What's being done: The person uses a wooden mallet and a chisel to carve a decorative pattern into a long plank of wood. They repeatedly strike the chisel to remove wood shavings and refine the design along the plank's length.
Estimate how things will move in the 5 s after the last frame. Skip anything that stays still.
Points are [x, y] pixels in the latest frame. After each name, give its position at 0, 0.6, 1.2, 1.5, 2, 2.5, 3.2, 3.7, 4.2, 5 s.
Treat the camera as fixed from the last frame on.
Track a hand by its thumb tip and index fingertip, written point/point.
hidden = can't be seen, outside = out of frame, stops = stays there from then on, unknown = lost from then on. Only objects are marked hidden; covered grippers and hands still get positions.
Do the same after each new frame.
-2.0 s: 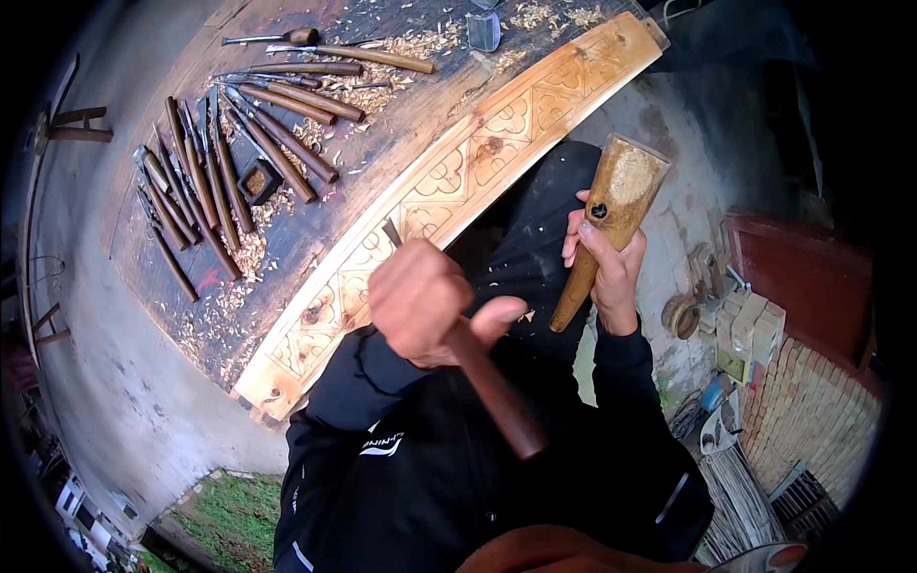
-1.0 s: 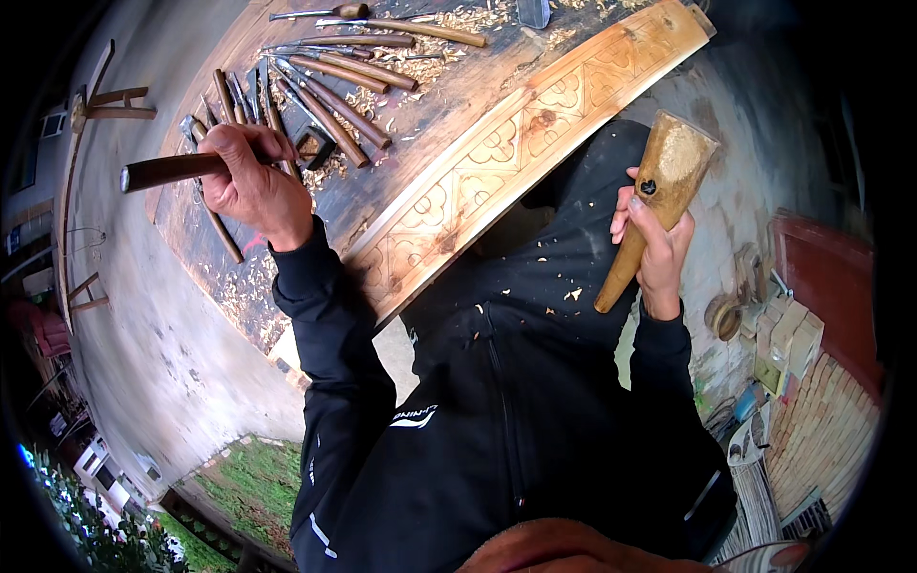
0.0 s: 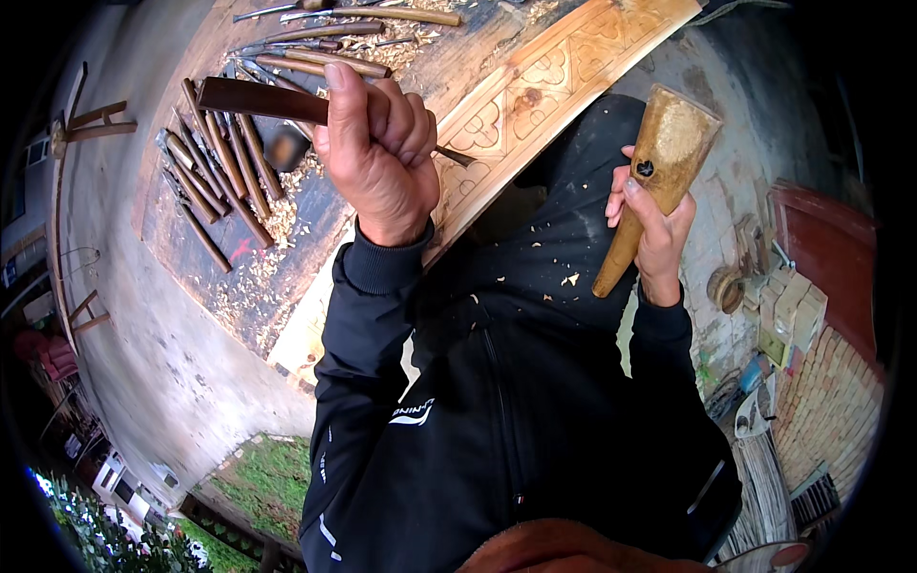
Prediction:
chisel with dark wooden handle: [324, 112] [383, 103] [379, 105] [396, 101] [464, 64] [306, 118] [387, 71] [484, 63] [539, 98] [438, 60]
wooden mallet: [656, 179] [649, 173] outside outside hidden [757, 62] [649, 133] [646, 127] [804, 68] [661, 117]
left hand: [322, 71]/[369, 138] [439, 70]/[436, 131] [431, 77]/[426, 130] [438, 67]/[428, 119] [517, 53]/[489, 103] [314, 73]/[353, 130] [428, 28]/[426, 93] [539, 59]/[507, 103] [588, 95]/[551, 124] [497, 49]/[473, 99]

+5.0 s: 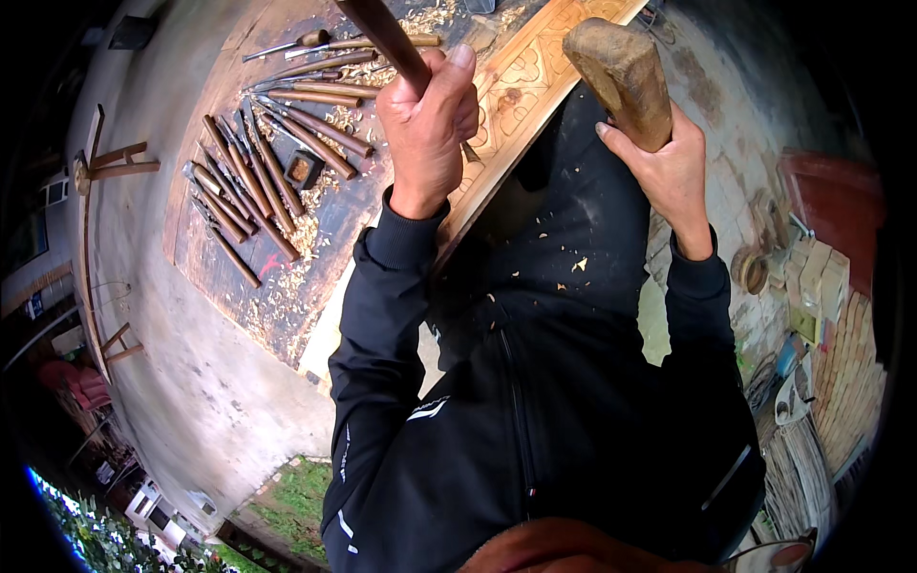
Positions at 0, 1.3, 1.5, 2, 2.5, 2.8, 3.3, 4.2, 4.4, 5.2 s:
chisel with dark wooden handle: [413, 72] [529, 105] [553, 119] [603, 125] [595, 108] [600, 125] [601, 161] [618, 150] [627, 165] [618, 269]
wooden mallet: [630, 89] [753, 109] [826, 157] [744, 69] [796, 124] [805, 149] [794, 149] [821, 188] [806, 189] [689, 160]
left hand: [458, 53]/[448, 99] [577, 117]/[541, 139] [595, 134]/[576, 138] [619, 117]/[591, 132] [612, 104]/[591, 116] [619, 113]/[593, 132] [630, 145]/[586, 166] [648, 137]/[608, 152] [652, 148]/[607, 169] [669, 288]/[632, 281]
right hand: [606, 126]/[622, 90] [700, 107]/[718, 72] unknown

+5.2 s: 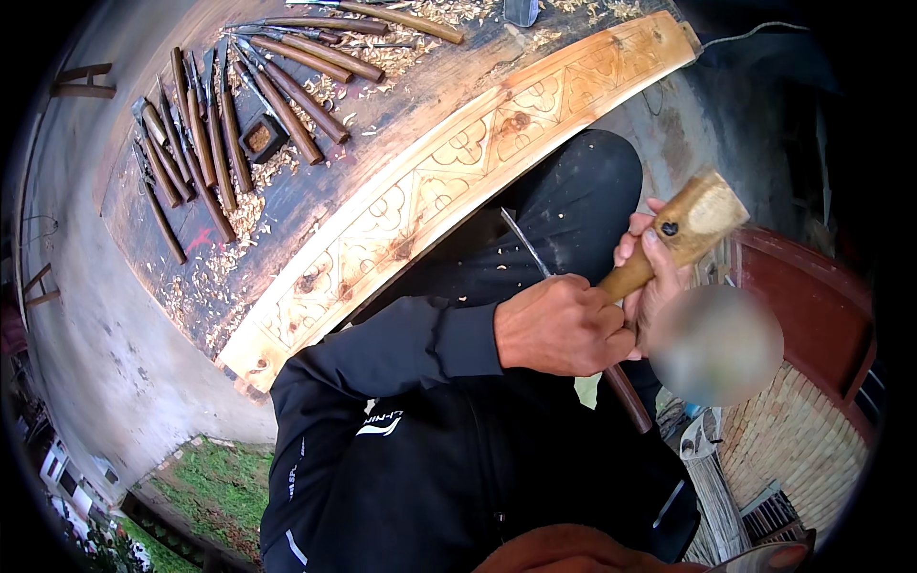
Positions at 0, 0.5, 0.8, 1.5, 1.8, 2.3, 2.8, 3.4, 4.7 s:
chisel with dark wooden handle: [580, 324] [602, 269] [601, 235] [610, 205] [606, 206] [592, 186] [580, 173] [601, 208] [601, 270]
wooden mallet: [673, 238] [652, 223] [654, 225] [647, 232] [647, 230] [653, 222] [792, 175] [798, 185] [791, 213]
left hand: [625, 351]/[593, 339] [636, 255]/[595, 256] [644, 225]/[595, 229] [647, 199]/[590, 206] [649, 197]/[591, 205] [635, 173]/[577, 193] [627, 158]/[564, 185] [638, 195]/[579, 205] [648, 253]/[578, 251]
right hand: [650, 233]/[654, 205] [625, 222]/[624, 197] [638, 224]/[628, 199] [634, 215]/[631, 195] [633, 218]/[629, 199] [638, 212]/[649, 191] [789, 193]/[826, 179] [738, 168]/[779, 152] [721, 165]/[764, 134]

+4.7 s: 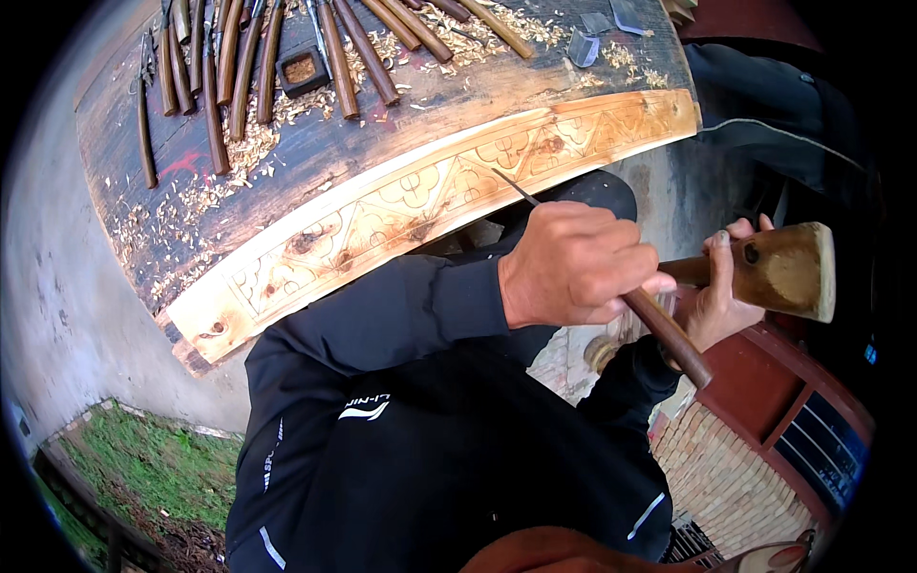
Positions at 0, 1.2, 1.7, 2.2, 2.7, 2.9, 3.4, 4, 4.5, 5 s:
chisel with dark wooden handle: [619, 286] [439, 53] [446, 51] [447, 50] [501, 95] [543, 119] [531, 127] [432, 65] [374, 57] [384, 61]
wooden mallet: [759, 269] [635, 212] [634, 211] [635, 211] [654, 193] [825, 298] [706, 109] [719, 180] [614, 198] [614, 197]
left hand: [657, 279]/[606, 267] [480, 13]/[474, 78] [488, 16]/[478, 84] [496, 20]/[479, 85] [559, 102]/[523, 134] [590, 126]/[557, 144] [593, 126]/[569, 129] [500, 45]/[482, 105] [396, 11]/[419, 91] [420, 11]/[417, 94]
right hand: [714, 225]/[752, 209] [605, 217]/[611, 210] [605, 217]/[610, 211] [605, 217]/[611, 211] [627, 205]/[652, 187] [813, 261]/[836, 226] [758, 148]/[794, 95] [670, 186]/[684, 150] [589, 207]/[592, 199] unknown

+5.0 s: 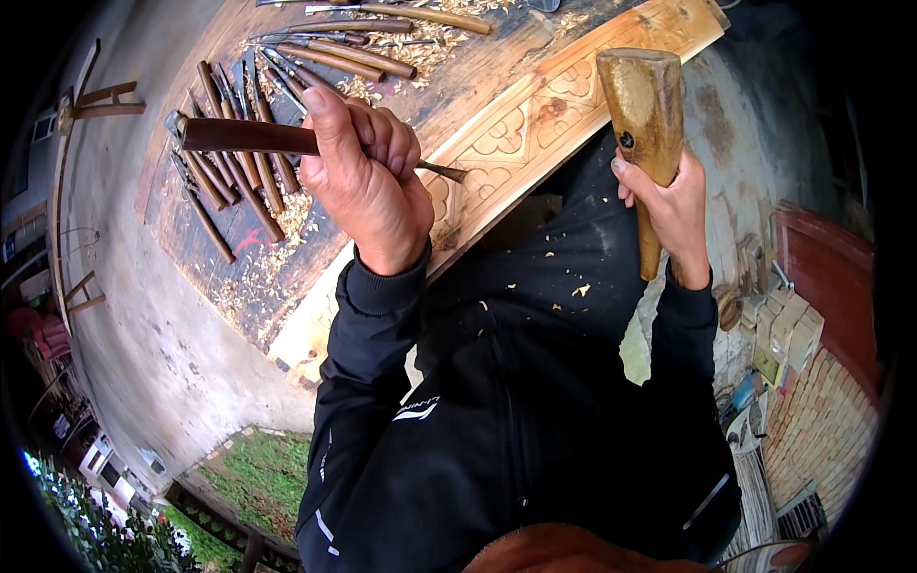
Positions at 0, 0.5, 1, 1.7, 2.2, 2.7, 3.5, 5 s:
chisel with dark wooden handle: [309, 142] [334, 160] [392, 151] [367, 168] [351, 189] [419, 118] [326, 226] hidden
wooden mallet: [644, 143] [641, 143] hidden hidden [217, 359] [453, 94] [545, 53] [367, 300]
left hand: [304, 94]/[360, 145] [350, 100]/[389, 157] [423, 104]/[433, 147] [412, 101]/[419, 169] [418, 113]/[424, 167] [444, 58]/[441, 129] [275, 163]/[339, 225] [370, 195]/[308, 150]

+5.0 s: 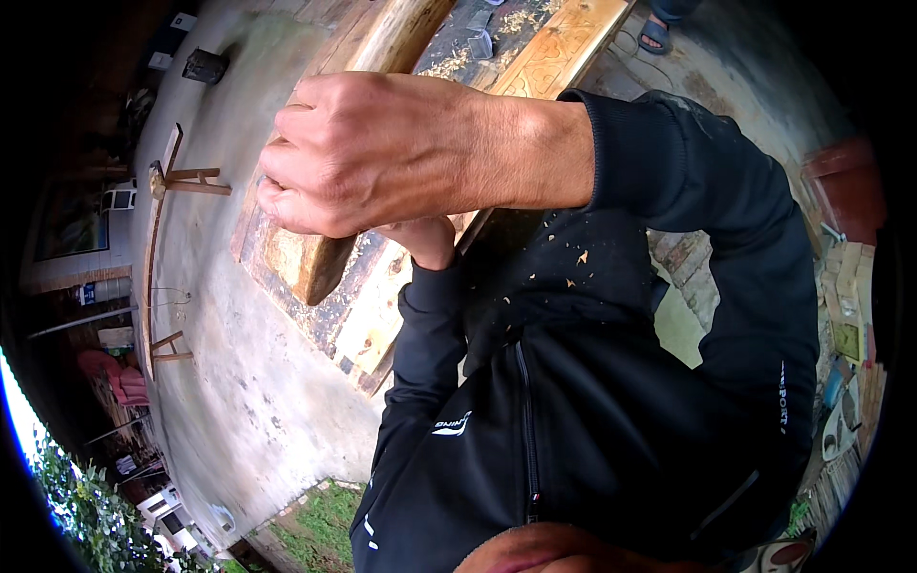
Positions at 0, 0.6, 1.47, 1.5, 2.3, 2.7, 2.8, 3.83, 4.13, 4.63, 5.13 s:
chisel with dark wooden handle: hidden [381, 229] [341, 189] [345, 186] [347, 194] [352, 201] [355, 200] [357, 190] [358, 187] [378, 143] [420, 122]
wooden mallet: [344, 165] [317, 234] [612, 133] [613, 132] [607, 131] [607, 131] [607, 131] [609, 131] [609, 131] [604, 130] outside
left hand: [383, 184]/[351, 171] [406, 184]/[379, 169] [307, 154]/[348, 187] [311, 153]/[351, 186] [299, 175]/[343, 199] [312, 176]/[349, 203] [317, 172]/[353, 201] unknown
right hand: [327, 181]/[323, 165] [301, 184]/[288, 164] [589, 135]/[584, 123] [591, 137]/[584, 122] [587, 140]/[584, 122] [586, 139]/[583, 123] [586, 139]/[583, 121] [588, 140]/[586, 122] [589, 140]/[586, 122] [583, 139]/[581, 124] outside

